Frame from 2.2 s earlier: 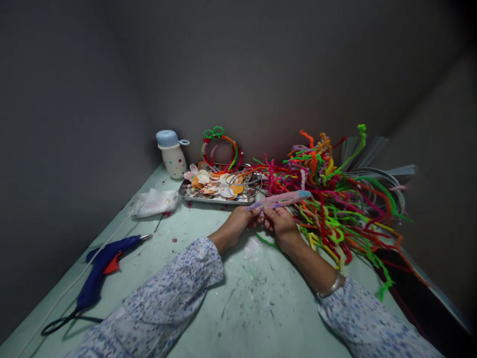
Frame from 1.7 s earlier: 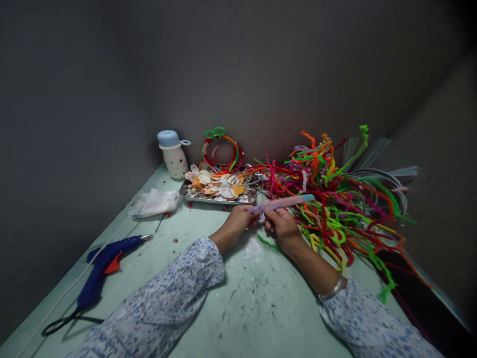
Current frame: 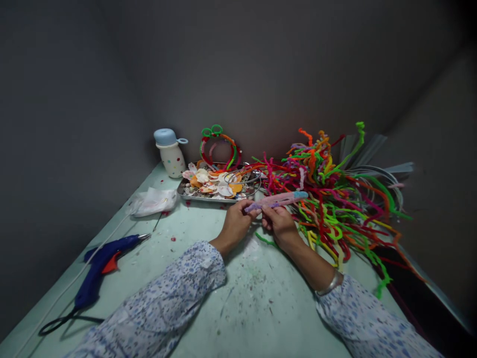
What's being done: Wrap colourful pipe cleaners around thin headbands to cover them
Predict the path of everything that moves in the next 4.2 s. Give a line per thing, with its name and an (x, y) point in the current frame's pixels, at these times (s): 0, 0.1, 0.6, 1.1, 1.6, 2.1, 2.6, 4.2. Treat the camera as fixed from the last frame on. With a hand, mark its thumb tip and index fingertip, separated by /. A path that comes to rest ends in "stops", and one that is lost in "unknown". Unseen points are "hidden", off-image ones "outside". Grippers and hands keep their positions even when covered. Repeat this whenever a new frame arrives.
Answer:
left hand: (260, 211)/(260, 208) (259, 210)/(259, 208) (258, 210)/(256, 212) (257, 208)/(254, 212) (257, 207)/(253, 216) (255, 208)/(252, 215) (257, 206)/(252, 214) (260, 209)/(254, 217)

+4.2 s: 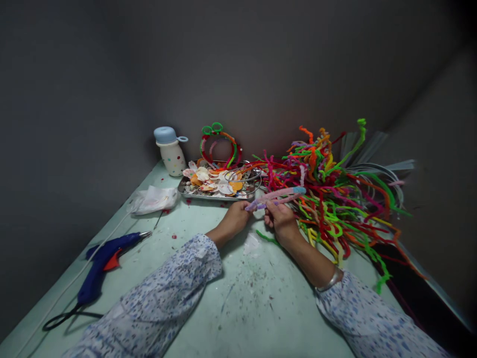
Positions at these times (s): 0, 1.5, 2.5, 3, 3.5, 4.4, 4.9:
pastel pink, blue and purple wrapped headband: (277, 197) (275, 189) (274, 184) (267, 169) (264, 167) (258, 168) (258, 169)
left hand: (260, 207)/(254, 215) (255, 209)/(256, 212) (259, 204)/(257, 213) (258, 199)/(262, 205) (264, 204)/(260, 214) (272, 211)/(269, 219) (269, 205)/(273, 211)
right hand: (267, 201)/(266, 212) (266, 202)/(266, 213) (266, 201)/(266, 213) (275, 190)/(273, 200) (270, 194)/(268, 202) (282, 185)/(274, 193) (272, 191)/(270, 202)

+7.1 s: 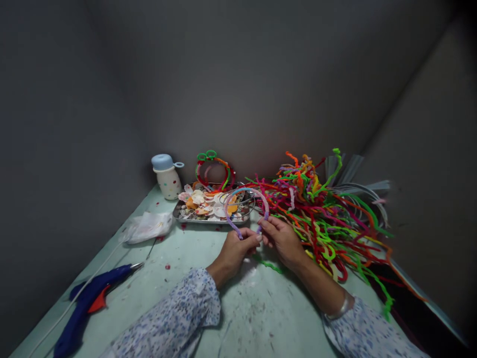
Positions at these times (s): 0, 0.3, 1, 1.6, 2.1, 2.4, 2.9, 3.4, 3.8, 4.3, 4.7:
pastel pink, blue and purple wrapped headband: (247, 198) (249, 199) (253, 196) (258, 190) (256, 191) (257, 191) (256, 192) stops
left hand: (262, 237)/(261, 243) (254, 230)/(262, 234) (229, 197)/(235, 203) (263, 233)/(263, 235) (264, 237)/(263, 244) (263, 238)/(263, 244) (262, 240)/(264, 246) (261, 238)/(267, 244) (262, 240)/(263, 245) stops
right hand: (261, 221)/(260, 229) (266, 220)/(261, 223) (271, 216)/(266, 219) (277, 210)/(272, 214) (274, 211)/(270, 216) (274, 212)/(270, 216) (273, 212)/(268, 217) (274, 209)/(270, 214) (272, 211)/(268, 215) stops

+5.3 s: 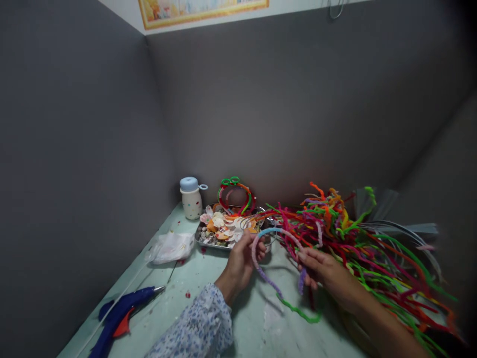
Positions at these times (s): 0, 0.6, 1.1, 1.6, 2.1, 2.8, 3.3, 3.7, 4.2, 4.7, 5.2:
pastel pink, blue and purple wrapped headband: (277, 238) (279, 253) (274, 254) (273, 253) (277, 256) (280, 241) (282, 243) (277, 241) (307, 279) (308, 285) (309, 285)
bunch of thin bare metal headbands: (259, 223) (259, 223) (259, 223) (263, 224) (271, 221) (276, 222) stops
short red pipe cleaner: hidden hidden hidden hidden hidden hidden hidden (313, 253) (317, 255) (304, 268) (303, 268)
left hand: (250, 230)/(264, 240) (262, 245)/(266, 255) (257, 244)/(266, 258) (256, 244)/(266, 259) (260, 246)/(268, 265) (260, 234)/(268, 245) (260, 235)/(264, 245) (259, 235)/(261, 244) (289, 265)/(295, 287) (303, 277)/(300, 279) (303, 272)/(300, 276)
right hand: (297, 254)/(298, 265) (279, 223)/(276, 224) (247, 209)/(249, 208) (257, 216)/(267, 223) (273, 211)/(279, 218) (305, 251)/(295, 249) (310, 275)/(302, 275) (316, 256)/(315, 256) (326, 256)/(325, 254) (307, 261)/(306, 257) (307, 262)/(303, 253)

